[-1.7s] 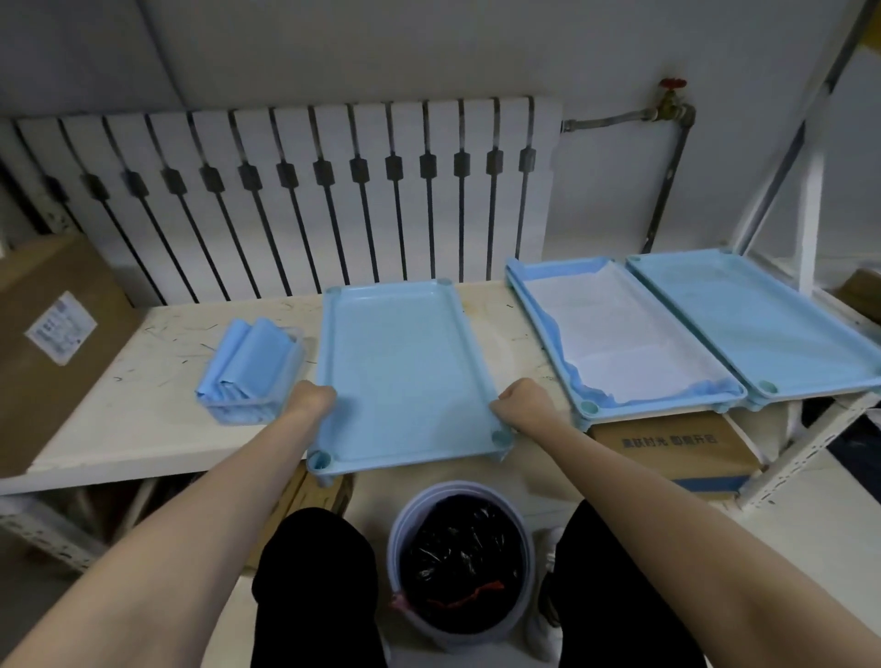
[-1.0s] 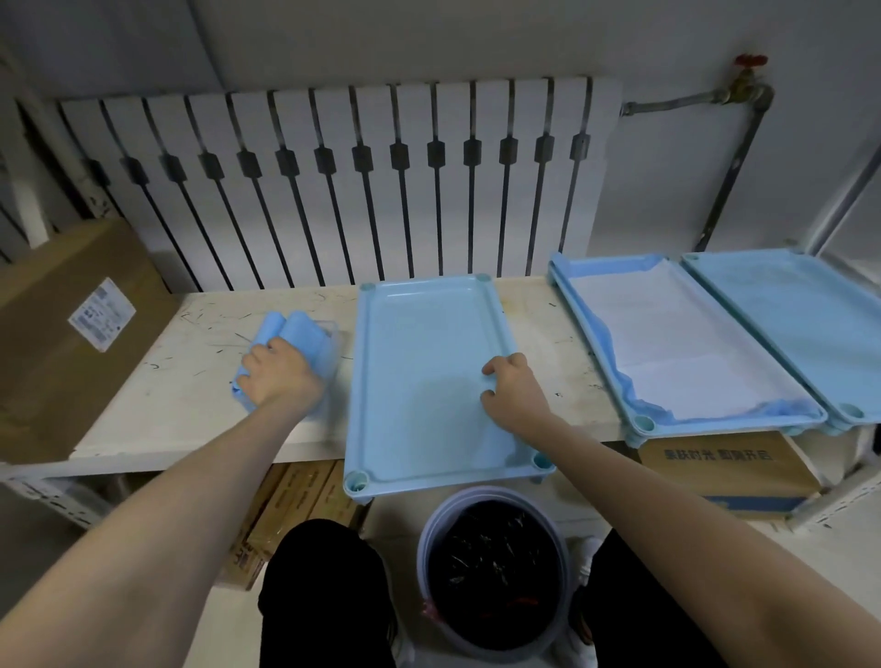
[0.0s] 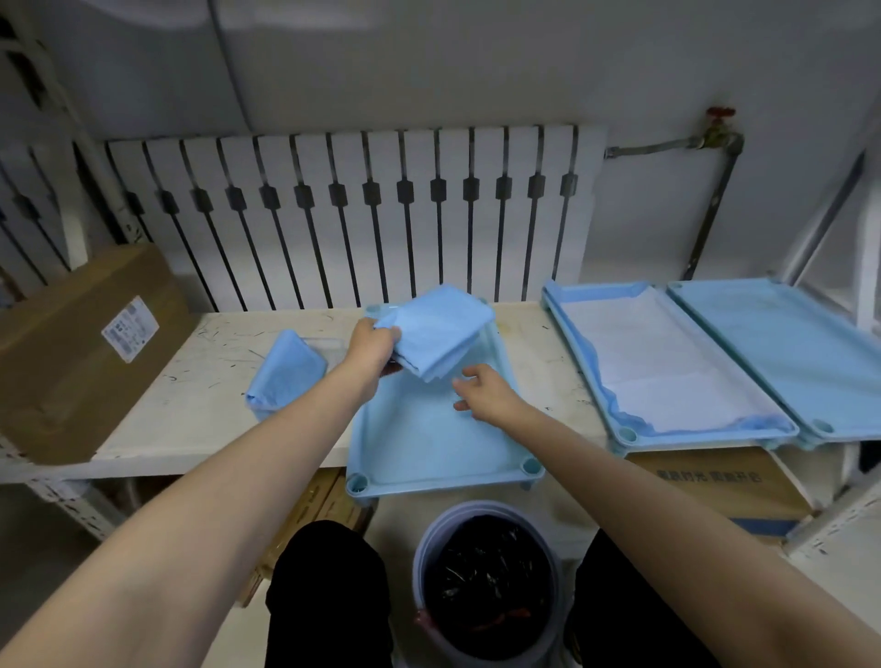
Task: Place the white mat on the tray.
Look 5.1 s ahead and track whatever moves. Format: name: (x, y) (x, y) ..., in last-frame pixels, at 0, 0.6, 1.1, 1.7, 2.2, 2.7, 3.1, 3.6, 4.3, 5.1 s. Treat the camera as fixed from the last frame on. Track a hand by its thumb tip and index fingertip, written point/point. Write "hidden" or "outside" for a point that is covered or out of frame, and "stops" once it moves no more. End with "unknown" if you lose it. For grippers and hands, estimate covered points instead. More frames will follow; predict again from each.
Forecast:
white mat with blue border and backing: (435, 331) (465, 352) (459, 346) (453, 420) (459, 451) (470, 428) (492, 435) (492, 443) (504, 452) (496, 441)
left hand: (395, 337)/(402, 327) (464, 324)/(476, 351) (402, 355)/(411, 341) (444, 343)/(436, 345) (454, 403)/(441, 381) (409, 400)/(398, 364) (491, 422)/(496, 394) (495, 453)/(502, 461) (495, 435)/(505, 434) (443, 367)/(453, 367)
right hand: (452, 379)/(460, 373) (485, 363)/(472, 364) (511, 363)/(506, 367) (486, 389)/(495, 393) (514, 398)/(504, 401) (556, 394)/(545, 388) (586, 401)/(585, 375) (556, 419)/(538, 417) (507, 438)/(542, 458) (496, 384)/(497, 395)

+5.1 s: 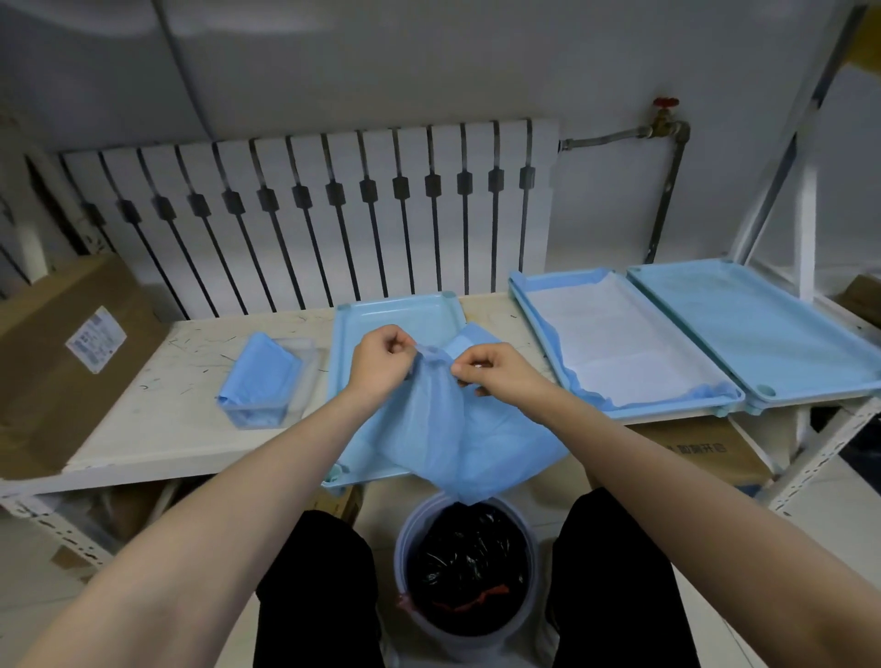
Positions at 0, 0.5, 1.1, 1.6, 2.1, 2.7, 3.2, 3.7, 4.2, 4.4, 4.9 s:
white mat with blue border and backing: (454, 420) (441, 412) (416, 381) (375, 423) (367, 443) (377, 422) (369, 420) (375, 414) (366, 403) (364, 420) (367, 438)
left hand: (403, 355)/(412, 354) (397, 347)/(403, 340) (294, 316)/(310, 332) (240, 412)/(245, 409) (325, 370)/(306, 313) (323, 328)/(303, 277) (309, 284)/(318, 290) (259, 294)/(250, 292) (280, 307)/(220, 287) (278, 344)/(250, 328) (249, 391)/(229, 390)
right hand: (452, 367)/(454, 377) (425, 355)/(424, 360) (501, 337)/(492, 345) (512, 344)/(502, 346) (461, 320)/(449, 326) (384, 288)/(378, 284) (373, 326)/(380, 275) (447, 297)/(438, 297) (405, 337)/(403, 286) (429, 362)/(427, 343) (486, 385)/(509, 355)

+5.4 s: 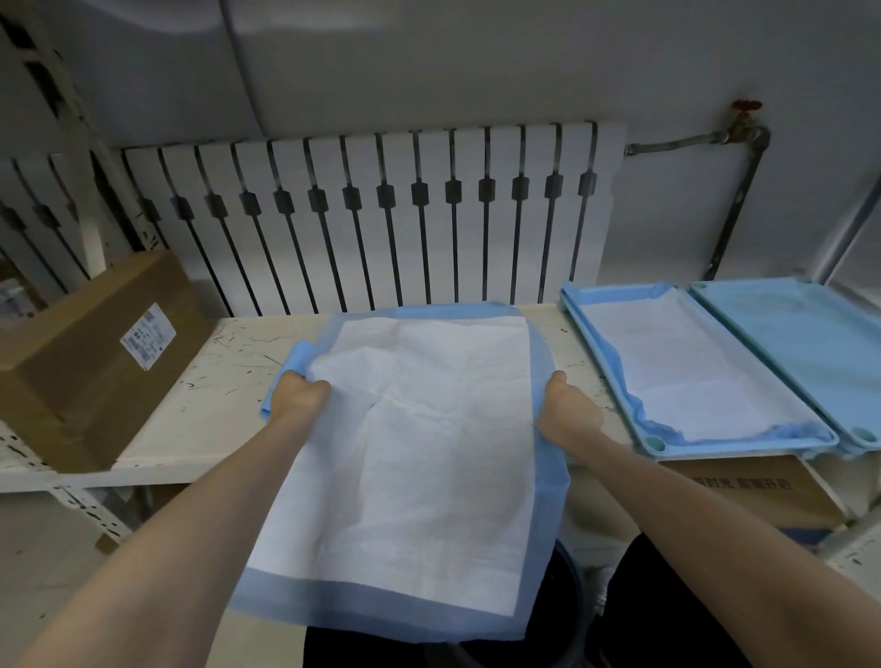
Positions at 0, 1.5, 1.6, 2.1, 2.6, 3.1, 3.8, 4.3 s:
white mat with blue border and backing: (416, 461) (461, 453) (466, 456) (500, 404) (512, 358) (476, 380) (452, 423) (460, 432)
left hand: (317, 389)/(315, 388) (388, 285)/(411, 284) (414, 276)/(434, 278) (452, 281)/(421, 211) (372, 272)/(349, 271) (383, 238)/(363, 240) (361, 281)/(357, 277) (392, 311)/(393, 308)
right hand: (552, 411)/(558, 384) (521, 357)/(522, 337) (476, 348)/(487, 319) (488, 261)/(483, 279) (589, 184)/(592, 214) (578, 227)/(572, 230) (546, 298)/(547, 301) (564, 334)/(562, 320)

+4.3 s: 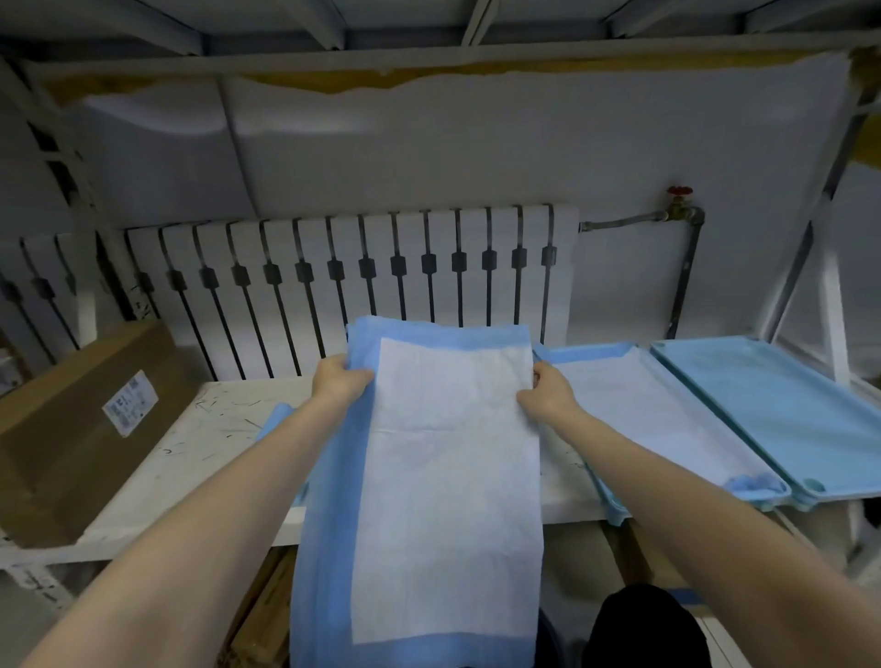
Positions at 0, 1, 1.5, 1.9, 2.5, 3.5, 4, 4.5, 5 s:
white mat with blue border and backing: (429, 493) (427, 517) (428, 520) (431, 524) (430, 530) (434, 530) (434, 533) (421, 503) (392, 493)
left hand: (366, 377)/(366, 374) (418, 347)/(420, 371) (417, 357)/(416, 373) (423, 364)/(430, 363) (428, 386)/(428, 374) (424, 375)/(424, 370) (440, 365)/(425, 364) (380, 343)/(385, 342) (318, 350)/(318, 337)
right hand: (525, 395)/(523, 382) (444, 349)/(441, 349) (459, 354)/(456, 351) (454, 362)/(455, 368) (443, 373)/(452, 382) (445, 356)/(451, 360) (440, 355)/(447, 351) (494, 395)/(519, 374) (477, 388)/(483, 385)

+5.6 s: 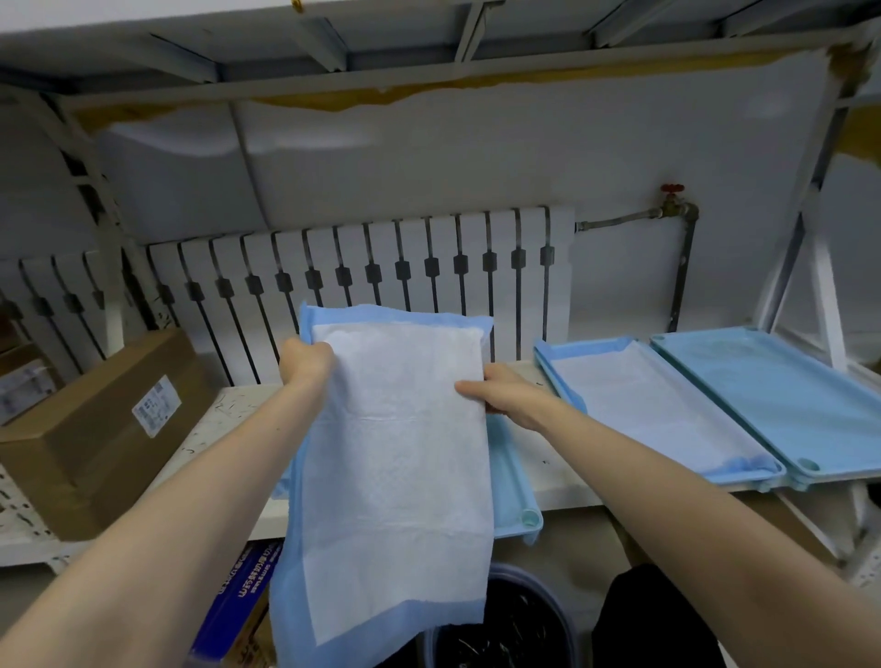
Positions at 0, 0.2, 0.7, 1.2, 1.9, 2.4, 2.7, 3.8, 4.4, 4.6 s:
white mat with blue border and backing: (392, 479) (397, 479) (409, 470) (429, 472) (417, 475) (416, 471) (411, 476) (451, 475) (433, 485) (421, 471)
left hand: (311, 354)/(309, 343) (308, 356)/(308, 348) (323, 348)/(327, 344) (329, 354)/(329, 344) (334, 355)/(327, 344) (337, 348)/(332, 333) (325, 354)/(325, 340) (329, 354)/(312, 335) (401, 320)/(398, 324) (357, 305)/(353, 305)
right hand: (456, 385)/(454, 381) (453, 363)/(452, 346) (481, 339)/(480, 327) (500, 320)/(497, 312) (503, 341)/(481, 316) (501, 344)/(500, 331) (518, 339)/(528, 335) (500, 332)/(499, 349) (439, 373)/(451, 387) (470, 398)/(481, 414)

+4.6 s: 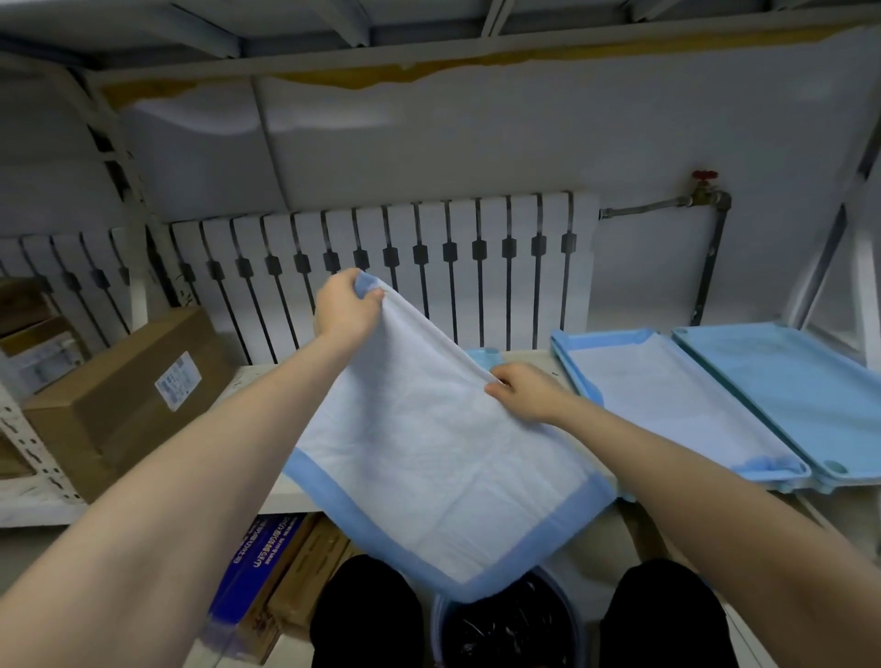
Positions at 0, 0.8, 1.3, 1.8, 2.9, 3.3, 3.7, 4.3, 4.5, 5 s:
white mat with blue border and backing: (434, 455) (420, 459) (431, 459) (439, 433) (440, 447) (472, 492) (478, 483) (482, 495) stops
left hand: (374, 286)/(370, 286) (334, 300)/(332, 293) (395, 298)/(389, 298) (286, 372)/(293, 377) (313, 368)/(310, 370) (365, 432)/(368, 433) (400, 441)/(391, 440) (402, 480)/(402, 483) (389, 449)/(386, 451) (381, 458)/(370, 455)
right hand: (485, 385)/(496, 400) (579, 442)/(567, 432) (448, 350)/(452, 361) (475, 325)/(468, 338) (508, 355)/(501, 355) (522, 412)/(548, 389) (532, 416)/(529, 421) (535, 430)/(542, 434) stops

